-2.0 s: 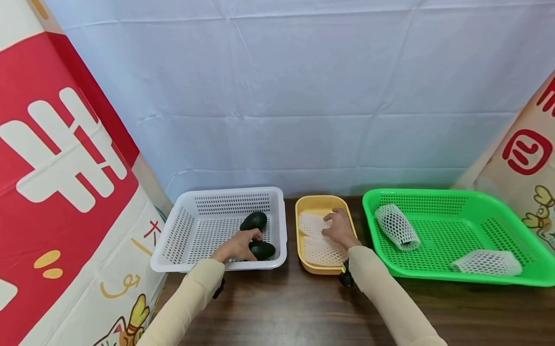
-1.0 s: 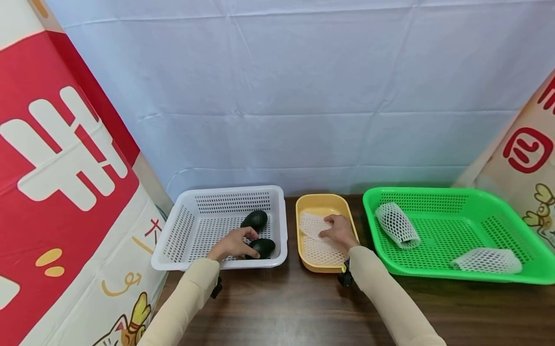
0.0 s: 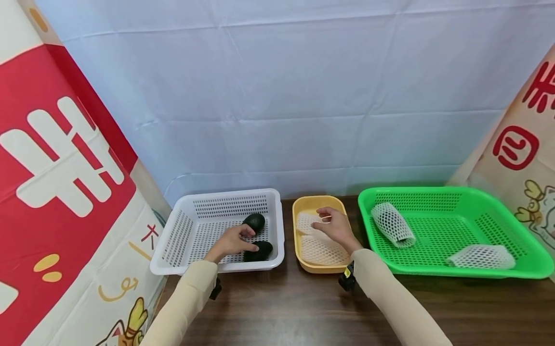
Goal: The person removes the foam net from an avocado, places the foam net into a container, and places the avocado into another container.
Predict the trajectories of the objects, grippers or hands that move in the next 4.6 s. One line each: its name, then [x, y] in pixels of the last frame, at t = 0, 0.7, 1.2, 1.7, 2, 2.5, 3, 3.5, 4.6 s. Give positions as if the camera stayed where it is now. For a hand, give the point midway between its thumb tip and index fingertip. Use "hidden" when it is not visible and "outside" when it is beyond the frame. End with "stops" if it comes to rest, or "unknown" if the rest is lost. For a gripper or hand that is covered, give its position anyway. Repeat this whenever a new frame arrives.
left hand: [263, 242] [264, 221] [274, 222] [286, 225] [295, 228] [310, 233] [328, 241] [344, 250] [364, 264]
right hand: [321, 217] [320, 215] [331, 214] [343, 216] [351, 215] [360, 214] [369, 213] [374, 213] [384, 209]

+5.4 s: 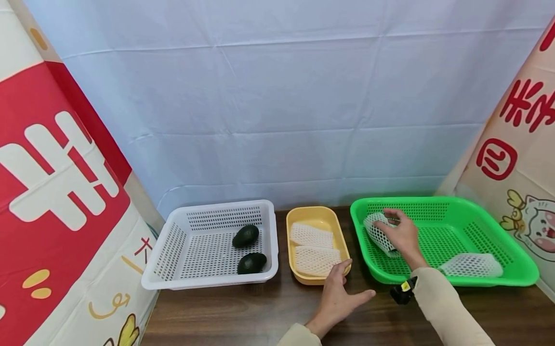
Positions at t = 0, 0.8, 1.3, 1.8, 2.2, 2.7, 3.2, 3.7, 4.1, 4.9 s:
left hand: [370, 273] [375, 264] [376, 260] unknown
right hand: [385, 215] [390, 209] [393, 211] [393, 209] [395, 209] [395, 220] [388, 225] stops

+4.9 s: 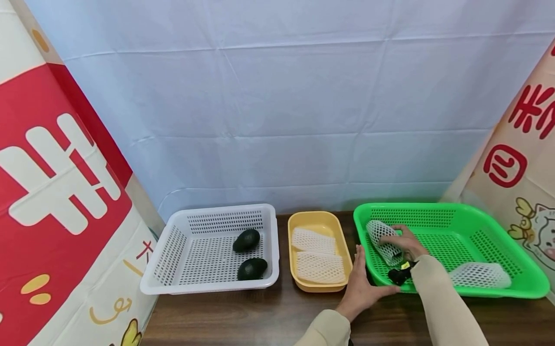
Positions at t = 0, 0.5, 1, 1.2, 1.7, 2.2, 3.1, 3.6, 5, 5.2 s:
white foam net sleeve: [385, 241] [385, 240] [384, 236] [384, 234] [386, 233] [385, 233] [380, 235] [374, 239] [354, 259] [350, 261]
dark green avocado: [384, 240] [385, 239] [384, 235] [383, 233] [385, 232] [384, 231] [378, 234] [372, 236] [352, 257] [349, 259]
left hand: [384, 262] [384, 262] [382, 260] [380, 259] [375, 254] [362, 245] [351, 243] [347, 243] stops
right hand: [392, 233] [392, 233] [391, 228] [390, 226] [392, 225] [392, 223] [383, 228] [377, 232] [357, 254] [353, 257]

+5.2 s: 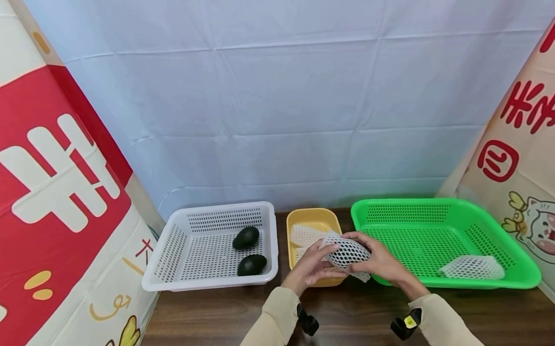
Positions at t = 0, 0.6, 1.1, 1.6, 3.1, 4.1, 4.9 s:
white foam net sleeve: [346, 255] [341, 255] [336, 249] [332, 250] [318, 273] [312, 296] [309, 315]
dark green avocado: [346, 254] [341, 254] [334, 249] [330, 250] [317, 274] [311, 297] [308, 315]
left hand: [342, 241] [337, 242] [327, 238] [324, 238] [312, 266] [307, 291] [304, 309]
right hand: [350, 251] [347, 251] [350, 246] [350, 244] [335, 268] [330, 291] [326, 303]

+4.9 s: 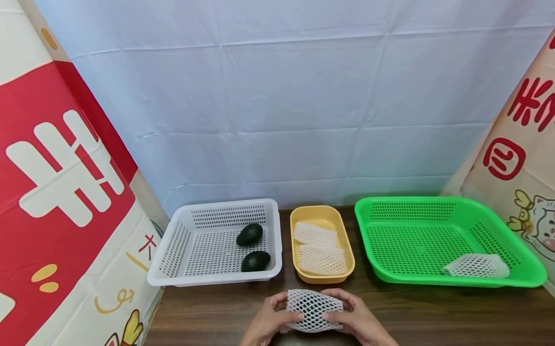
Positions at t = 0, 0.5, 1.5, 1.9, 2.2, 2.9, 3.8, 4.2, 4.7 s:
white foam net sleeve: [313, 311] [314, 315] [314, 317] [314, 316] [315, 317] [315, 317] [322, 317] [324, 316] [328, 308]
dark green avocado: [311, 311] [312, 315] [311, 317] [311, 316] [312, 317] [311, 317] [307, 316] [306, 315] [301, 307]
left hand: [308, 305] [307, 309] [291, 303] [297, 313] [300, 314] [307, 314] [304, 311] [304, 310] [300, 304]
right hand: [330, 300] [330, 305] [330, 306] [330, 307] [330, 306] [330, 305] [340, 305] [345, 304] [351, 291]

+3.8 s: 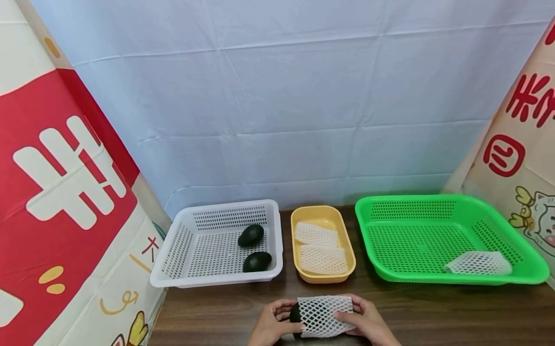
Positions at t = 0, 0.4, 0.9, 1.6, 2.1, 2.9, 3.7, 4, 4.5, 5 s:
white foam net sleeve: [324, 316] [326, 316] [329, 307] [338, 292] [338, 268] [329, 245] [323, 242] [322, 243] [318, 244] [316, 245]
dark green avocado: [309, 315] [308, 315] [303, 307] [293, 302] [276, 288] [239, 252] [232, 241] [232, 244] [232, 248] [232, 255]
left hand: [306, 311] [306, 310] [302, 304] [292, 302] [275, 289] [239, 255] [235, 241] [236, 242] [239, 248] [239, 255]
right hand: [342, 304] [347, 303] [353, 290] [367, 277] [366, 262] [352, 241] [339, 237] [336, 238] [331, 240] [328, 241]

